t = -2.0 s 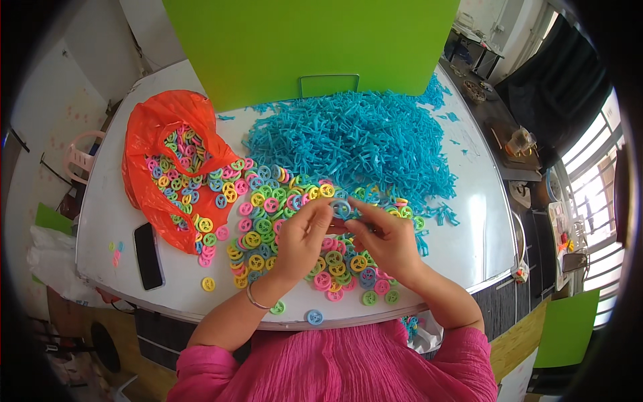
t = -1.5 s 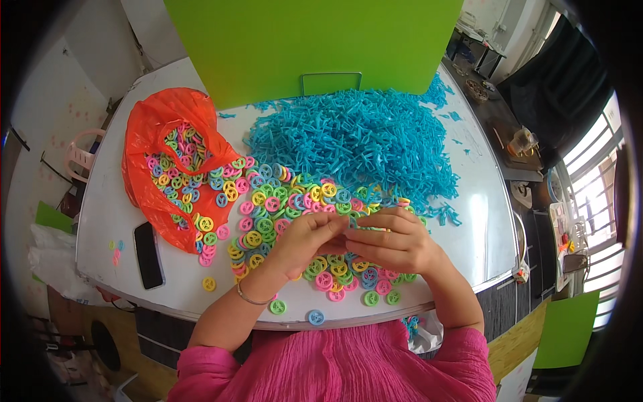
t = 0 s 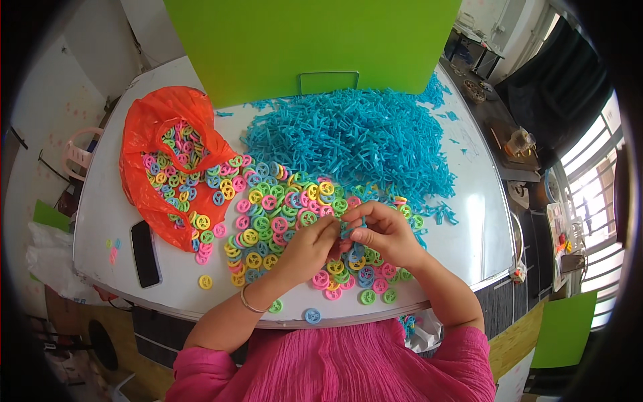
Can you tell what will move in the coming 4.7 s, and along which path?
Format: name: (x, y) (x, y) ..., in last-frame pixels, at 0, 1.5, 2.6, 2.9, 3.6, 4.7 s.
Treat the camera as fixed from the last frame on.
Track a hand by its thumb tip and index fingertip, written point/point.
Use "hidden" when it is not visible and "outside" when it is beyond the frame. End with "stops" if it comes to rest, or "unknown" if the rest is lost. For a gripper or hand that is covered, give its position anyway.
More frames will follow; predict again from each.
light blue plastic wheel: (345, 230) (339, 230) (341, 230) (339, 227) (340, 228) (383, 257)
teal plastic clip: (356, 225) (348, 235) (345, 232) (345, 231) (347, 232) (390, 250)
left hand: (337, 224)/(342, 232) (333, 226)/(331, 240) (336, 228)/(338, 242) (337, 231)/(337, 243) (337, 232)/(329, 243) (319, 220)/(321, 209)
right hand: (353, 236)/(345, 218) (350, 233)/(355, 230) (354, 235)/(351, 226) (354, 233)/(355, 227) (354, 233)/(356, 225) (399, 261)/(389, 247)

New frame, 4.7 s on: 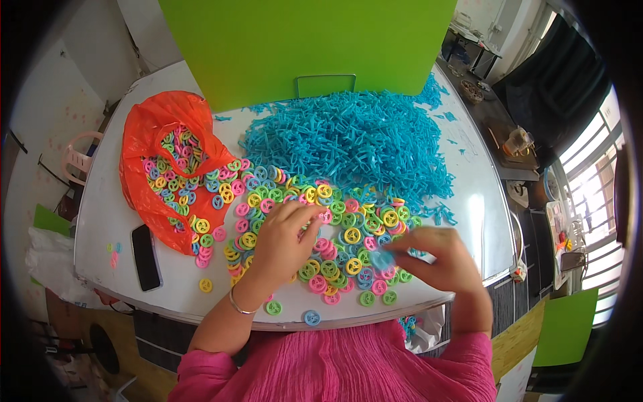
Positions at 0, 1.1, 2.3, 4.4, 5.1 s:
pink plastic wheel: hidden (321, 206) (338, 220) (337, 232) (335, 226)
teal plastic clip: hidden hidden (365, 228) (343, 234) (351, 217)
left hand: (318, 223)/(320, 212) (322, 211)/(325, 199) (336, 225)/(337, 221) (334, 230)/(332, 230) (332, 225)/(328, 226)
right hand: (398, 263)/(388, 250) (360, 191)/(364, 182) (363, 206)/(357, 206) (345, 245)/(336, 221) (354, 229)/(354, 214)

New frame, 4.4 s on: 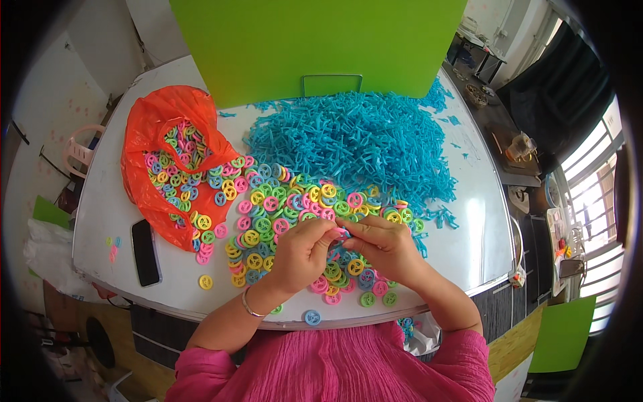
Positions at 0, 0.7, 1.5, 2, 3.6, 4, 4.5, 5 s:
pink plastic wheel: (340, 232) (338, 226) (339, 227) (335, 224) (342, 231) (335, 216) (342, 219) (329, 215)
teal plastic clip: (346, 234) (354, 217) hidden hidden (347, 239) (349, 232) (354, 233) (366, 211)
left hand: (336, 230)/(335, 229) (335, 225)/(331, 226) (338, 226)/(327, 239) (329, 216)/(333, 231) (335, 232)/(334, 228) (330, 216)/(341, 220) (334, 226)/(342, 224) (331, 224)/(332, 213)
right hand: (347, 245)/(339, 221) (357, 229)/(357, 214) (360, 240)/(349, 225) (350, 237)/(346, 225) (361, 253)/(351, 243) (358, 229)/(352, 216) (364, 239)/(355, 225) (361, 220)/(358, 207)

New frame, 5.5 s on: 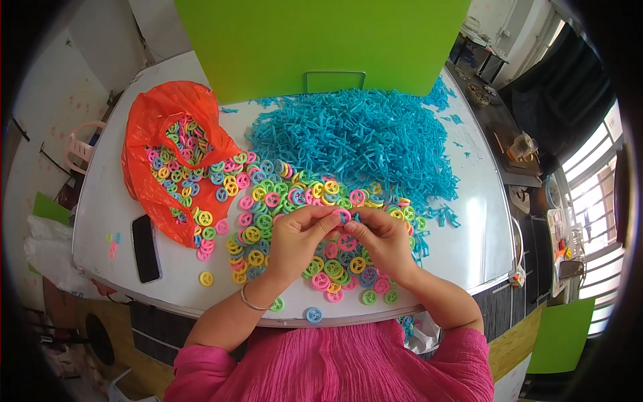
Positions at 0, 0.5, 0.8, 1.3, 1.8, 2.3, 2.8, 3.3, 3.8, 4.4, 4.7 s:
pink plastic wheel: (343, 216) (342, 220) (339, 215) (375, 245) (363, 255) (364, 247) (357, 244) (373, 235) (372, 239) (370, 245) (366, 248)
teal plastic clip: (357, 217) (349, 226) (363, 234) (389, 248) (386, 247) (382, 245) (378, 244) (393, 236) (388, 237) (385, 240) (381, 244)
left hand: (334, 216)/(337, 210) (332, 221)/(339, 211) (317, 200)/(322, 184) (361, 261)/(370, 228) (357, 265)/(360, 248) (364, 261)/(364, 233) (357, 255)/(360, 235) (353, 244)/(361, 232) (318, 226)/(343, 227) (338, 240)/(349, 228) (358, 260)/(360, 237)
right hand: (349, 227)/(346, 215) (353, 231)/(350, 210) (356, 226)/(353, 208) (395, 253)/(389, 236) (382, 262)/(373, 244) (384, 252)/(378, 235) (383, 250)/(381, 231) (391, 248)/(393, 234) (401, 245)/(398, 236) (403, 250)/(398, 243) (398, 254)/(393, 245)

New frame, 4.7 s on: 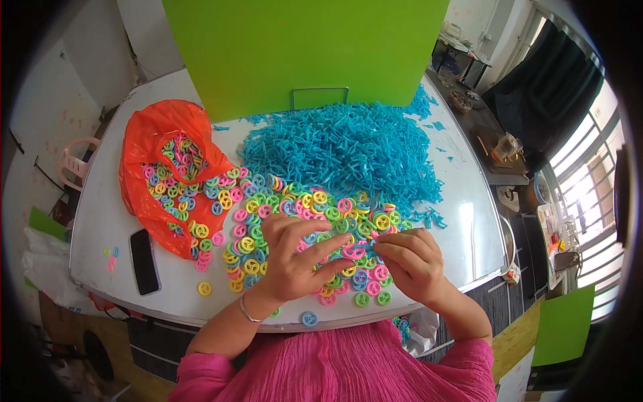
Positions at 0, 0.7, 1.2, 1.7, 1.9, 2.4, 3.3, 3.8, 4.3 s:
pink plastic wheel: (355, 250) (401, 286) hidden hidden hidden hidden hidden hidden hidden
teal plastic clip: (369, 246) (399, 277) hidden hidden hidden hidden hidden hidden hidden
pink plastic wheel: hidden hidden hidden (323, 223) (325, 222) (320, 216) (326, 220) (331, 222) (331, 234)
teal plastic clip: hidden hidden hidden hidden hidden (362, 196) (353, 213) (348, 224) (343, 236)
left hand: (348, 262)/(348, 239) (330, 236)/(326, 217) (325, 260)/(322, 250) (325, 225)/(315, 222) (325, 225)/(316, 223) (314, 215)/(320, 212) (320, 219)/(324, 215) (327, 225)/(333, 222) (323, 233)/(326, 234)
right hand: (386, 255)/(380, 246) (410, 289)/(407, 279) (423, 313)/(410, 299) (379, 196)/(372, 191) (381, 191)/(373, 185) (375, 195)/(368, 187) (344, 238)/(343, 216) (347, 228)/(342, 220) (338, 245)/(335, 221)

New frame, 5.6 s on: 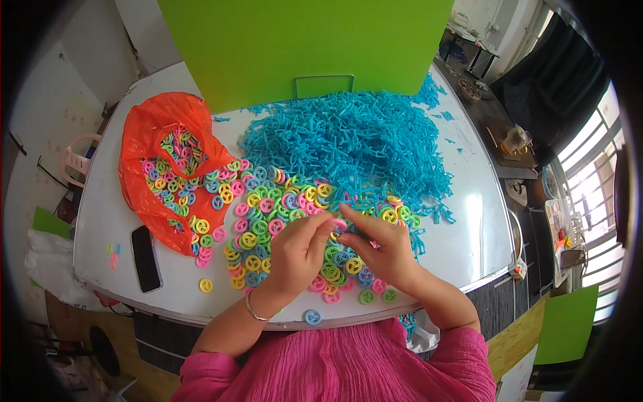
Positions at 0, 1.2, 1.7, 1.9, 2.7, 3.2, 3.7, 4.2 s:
pink plastic wheel: (339, 225) (322, 217) (344, 238) (344, 241) (345, 238) (342, 239) (342, 241) (336, 238)
teal plastic clip: (350, 228) (358, 218) (360, 229) (360, 233) (361, 227) (362, 225) (348, 236) (353, 228)
left hand: (329, 225)/(330, 219) (316, 213)/(315, 206) (338, 233)/(346, 243) (335, 233)/(343, 244) (330, 232)/(336, 247) (333, 234)/(336, 247) (330, 227)/(337, 243) (329, 227)/(328, 244)
right hand: (344, 243)/(345, 202) (360, 223)/(353, 219) (361, 229)/(356, 227) (357, 237)/(354, 234) (356, 228)/(357, 229) (354, 230)/(350, 231) (353, 239)/(350, 233) (351, 232)/(360, 232)

